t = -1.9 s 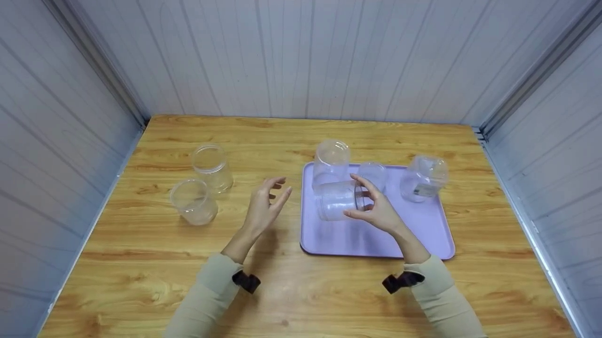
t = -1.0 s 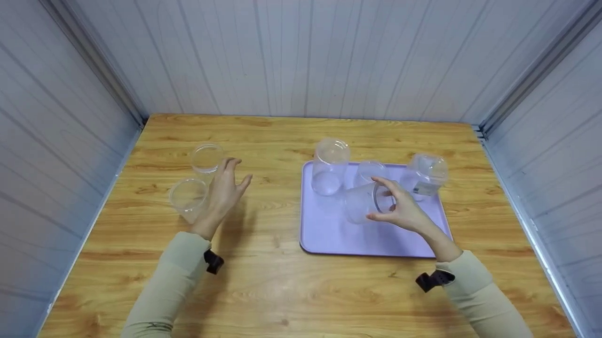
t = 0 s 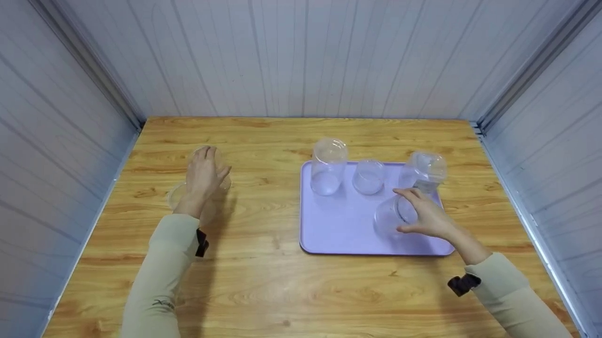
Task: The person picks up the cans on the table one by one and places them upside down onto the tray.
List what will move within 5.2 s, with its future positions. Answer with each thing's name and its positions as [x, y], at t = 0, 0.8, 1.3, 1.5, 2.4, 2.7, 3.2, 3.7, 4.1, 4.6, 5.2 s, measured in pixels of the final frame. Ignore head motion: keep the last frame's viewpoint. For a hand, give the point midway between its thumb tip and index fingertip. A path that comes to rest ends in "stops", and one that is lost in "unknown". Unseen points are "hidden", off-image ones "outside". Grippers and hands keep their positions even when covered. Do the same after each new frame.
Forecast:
short clear plastic jar: [396, 214] [416, 220] [425, 221] [426, 221] [428, 220] stops
tall clear plastic jar: [211, 171] [211, 171] [211, 171] [211, 171] [212, 169] [215, 166] [221, 163] [231, 167] [237, 173] [245, 182] [253, 186]
left hand: [219, 155] [211, 151] [212, 151] [211, 152] [214, 151] [217, 149] [224, 148] [229, 150] [234, 154] [237, 163] [242, 169]
right hand: [393, 208] [412, 210] [420, 211] [421, 212] [421, 213] [421, 212] [418, 203] [407, 195] [397, 190] [383, 186] [371, 184]

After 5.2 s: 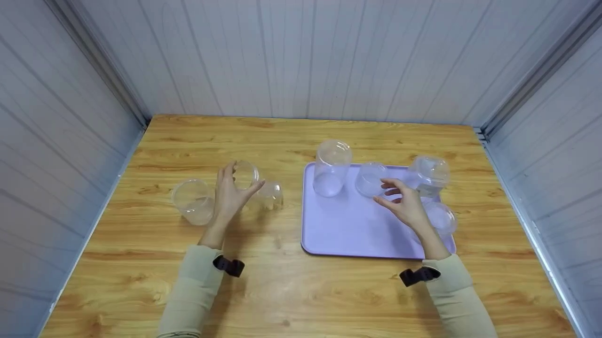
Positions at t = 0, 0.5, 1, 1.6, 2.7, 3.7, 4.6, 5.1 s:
tall clear plastic jar: [257, 186] [266, 188] [279, 195] [300, 204] [323, 208] [328, 209] [340, 212] [355, 214]
left hand: [247, 168] [252, 173] [265, 181] [282, 190] [299, 195] [301, 196] [278, 191] [262, 184]
right hand: [374, 187] [367, 189] [362, 192] [355, 198] [345, 202] [343, 201] [353, 201] [360, 202]

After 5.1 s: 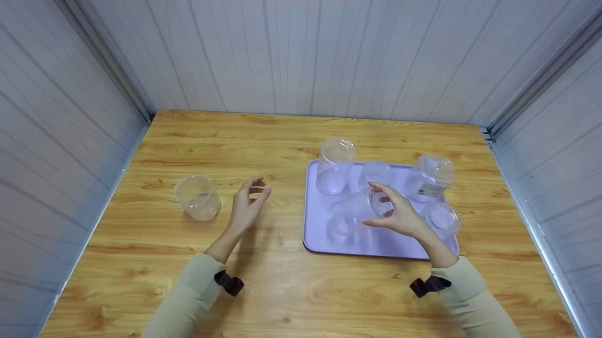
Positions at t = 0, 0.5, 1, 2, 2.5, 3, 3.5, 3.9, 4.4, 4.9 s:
tall clear plastic jar: [357, 212] [366, 217] [375, 216] [384, 218] stops
frosted plastic jar: [198, 197] [198, 197] [198, 197] [198, 197] [198, 197] [198, 197] [199, 197] [203, 196] [217, 195] [237, 197]
left hand: [265, 181] [248, 176] [235, 174] [211, 178] [207, 178] [205, 178] [203, 180] [206, 179] [220, 179] [237, 180]
right hand: [363, 201] [367, 204] [372, 207] [377, 210] [377, 209] [377, 208] [376, 206] [374, 203] [372, 199] [368, 194]

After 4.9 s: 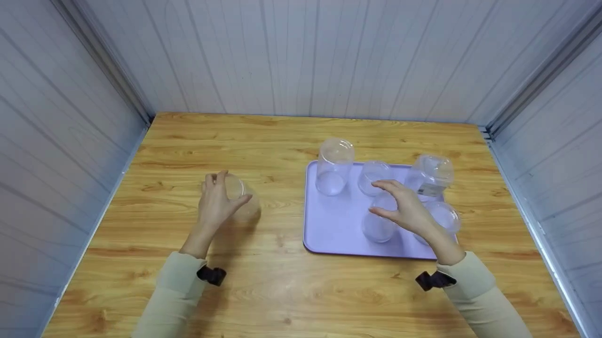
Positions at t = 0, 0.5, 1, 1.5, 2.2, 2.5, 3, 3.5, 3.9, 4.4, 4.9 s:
frosted plastic jar: [236, 198] [254, 198] [265, 200] [280, 201] [295, 206] [303, 208] [313, 211] [319, 212] [321, 211] [324, 208] [332, 211]
left hand: [236, 181] [252, 180] [261, 183] [270, 185] [277, 188] [280, 191] [290, 193] [295, 194] [297, 193] [292, 191] [281, 188]
right hand: [367, 195] [365, 192] [363, 190] [357, 192] [344, 202] [339, 205] [336, 205] [332, 206] [333, 206] [338, 201] [338, 202]

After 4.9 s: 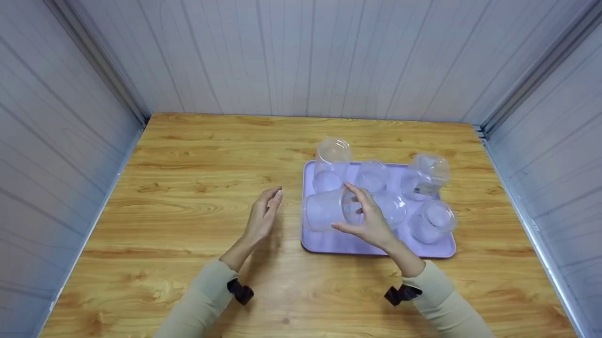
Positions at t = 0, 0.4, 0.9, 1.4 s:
left hand: [278, 188] [272, 183] [270, 174] [266, 156]
right hand: [336, 202] [331, 204] [324, 205] [320, 206]

